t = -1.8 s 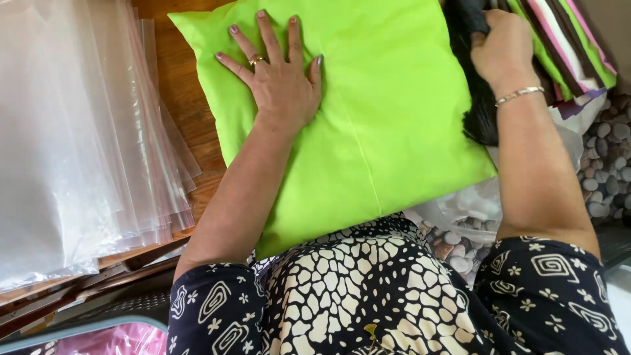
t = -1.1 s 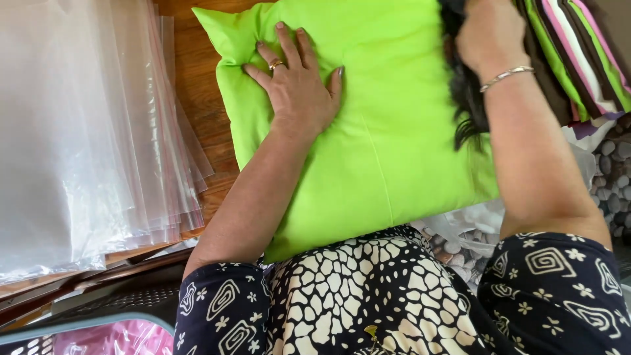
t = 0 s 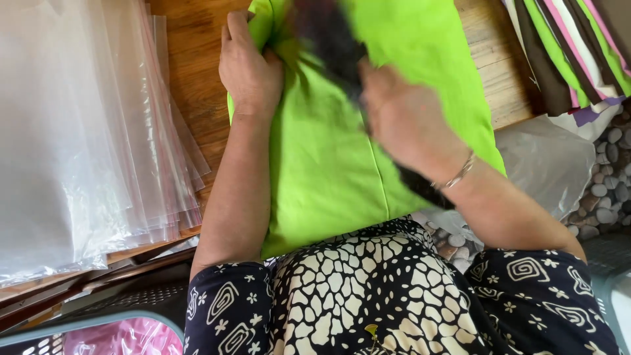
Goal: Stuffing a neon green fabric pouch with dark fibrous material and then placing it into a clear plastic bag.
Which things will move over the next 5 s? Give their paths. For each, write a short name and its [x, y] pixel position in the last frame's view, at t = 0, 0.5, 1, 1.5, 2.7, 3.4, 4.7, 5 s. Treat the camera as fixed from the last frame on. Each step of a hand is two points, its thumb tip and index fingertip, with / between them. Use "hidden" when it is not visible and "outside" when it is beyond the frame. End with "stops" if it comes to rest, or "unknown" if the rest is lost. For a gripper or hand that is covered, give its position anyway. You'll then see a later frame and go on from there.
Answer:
neon green cushion: [360, 113] [349, 104] [376, 98] [368, 97] [354, 95] [364, 104] [357, 100] [343, 104]
dark feather duster: [360, 84] [441, 82] [434, 77] [432, 79] [425, 78] [358, 131] [495, 51] [472, 88]
left hand: [259, 63]/[245, 22] [269, 33]/[228, 72] [329, 63]/[314, 34] [286, 43]/[272, 19] outside/[228, 17] [338, 81]/[312, 33] [347, 91]/[319, 38] [336, 117]/[314, 50]
right hand: [370, 95]/[365, 69] [443, 62]/[450, 40] [444, 68]/[444, 38] [433, 70]/[442, 41] [431, 68]/[441, 41] [367, 119]/[345, 81] [462, 10]/outside [429, 89]/[458, 57]

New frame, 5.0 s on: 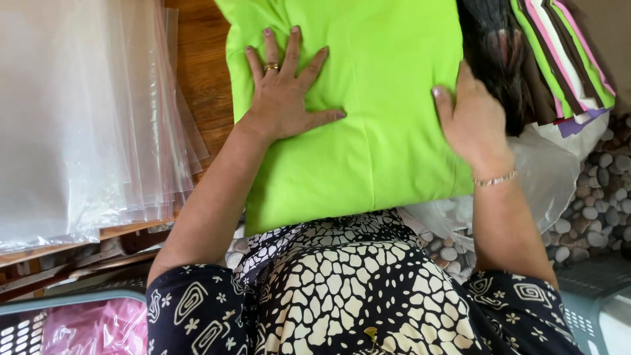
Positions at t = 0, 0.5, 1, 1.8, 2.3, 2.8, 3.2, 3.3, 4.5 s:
neon green cushion: [350, 99] [337, 113] [363, 94] [359, 90] [378, 100] [311, 72] [363, 116] [367, 109] [377, 88]
dark feather duster: [495, 59] [495, 59] [495, 59] [488, 48] [533, 67] [492, 70] [360, 72] [321, 98] [502, 41]
left hand: [343, 109]/[327, 44] [321, 116]/[290, 59] [337, 108]/[304, 53] [342, 119]/[307, 56] [355, 150]/[370, 89] [369, 68]/[329, 26] [352, 85]/[341, 54] [316, 89]/[302, 47] [321, 50]/outside
right hand: [434, 90]/[464, 62] [420, 79]/[462, 39] unknown

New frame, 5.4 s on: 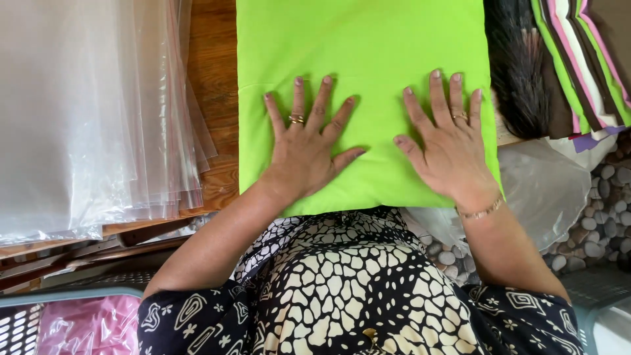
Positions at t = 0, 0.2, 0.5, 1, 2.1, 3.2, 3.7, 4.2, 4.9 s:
neon green cushion: [365, 89] [366, 93] [364, 89] [365, 86] [341, 95] stops
clear plastic bag: [67, 108] [67, 108] [67, 108] [67, 108] [67, 108] outside [12, 177] [92, 138] [5, 177]
left hand: [364, 151]/[351, 95] [302, 126]/[270, 81] [345, 151]/[321, 95] [345, 147]/[323, 97] [173, 101]/[146, 89] [94, 106]/[79, 100] [220, 125]/[200, 111] [215, 160]/[227, 129] [179, 122]/[148, 97]
right hand: [400, 138]/[415, 82] [450, 108]/[476, 72] [447, 115]/[479, 79] [440, 105]/[438, 87] [395, 124]/[416, 84] [151, 96]/[157, 86] [133, 60]/[143, 67] [183, 30]/[190, 56] [176, 99]/[162, 85]

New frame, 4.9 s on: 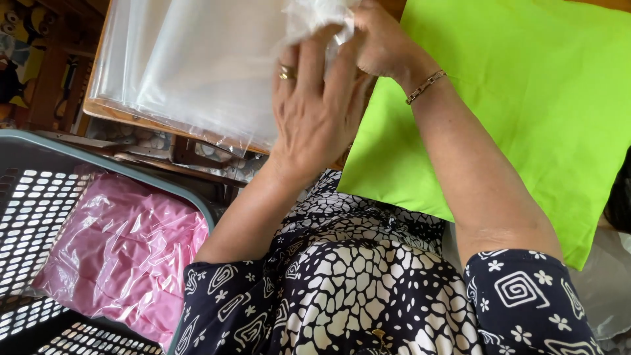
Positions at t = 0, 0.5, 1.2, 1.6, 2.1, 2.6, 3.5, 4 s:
left hand: [361, 73]/[358, 35] [315, 64]/[304, 32] [290, 36]/[278, 64] [338, 53]/outside [352, 79]/[317, 0] [323, 69]/[314, 24] [311, 65]/[306, 21] [313, 36]/[308, 19]
right hand: [337, 47]/[329, 27] [359, 12]/[356, 3] [337, 19]/[334, 19] [352, 14]/[362, 40] [357, 18]/[345, 5] [356, 45]/[353, 42] [323, 72]/[347, 61] [319, 49]/[323, 48]

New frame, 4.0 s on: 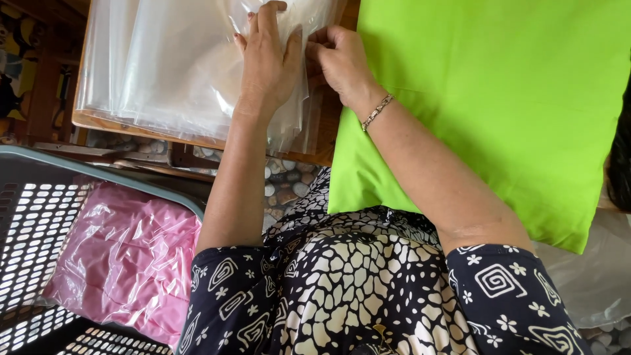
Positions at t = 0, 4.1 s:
neon green cushion: [478, 108] [492, 126]
clear plastic bag: [222, 54] [342, 36]
left hand: [294, 34]/[288, 17] [445, 27]/[460, 17]
right hand: [302, 46]/[306, 45] [600, 147]/outside

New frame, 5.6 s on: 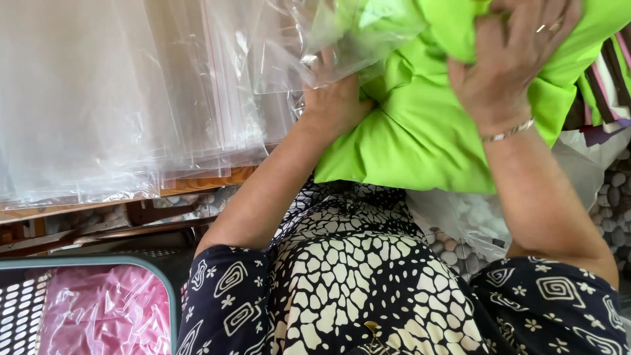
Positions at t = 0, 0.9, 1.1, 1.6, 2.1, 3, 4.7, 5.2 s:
neon green cushion: [449, 84] [486, 103] [460, 109] [459, 86] [504, 59] [480, 51] [451, 72] [446, 96]
clear plastic bag: [320, 35] [310, 20] [286, 16] [364, 36] [538, 12] [379, 17] [279, 68] hidden
left hand: [376, 107]/[350, 53] [385, 28]/outside [386, 42]/outside [398, 103]/[416, 87] [351, 29]/[344, 19] [391, 68]/[391, 64] [390, 61]/outside unknown
right hand: [423, 61]/[461, 47] [508, 134]/[522, 134] [465, 141]/[459, 66] [453, 94]/[495, 76] [561, 43]/[555, 23] outside [430, 149]/[473, 29] [484, 109]/[509, 100]

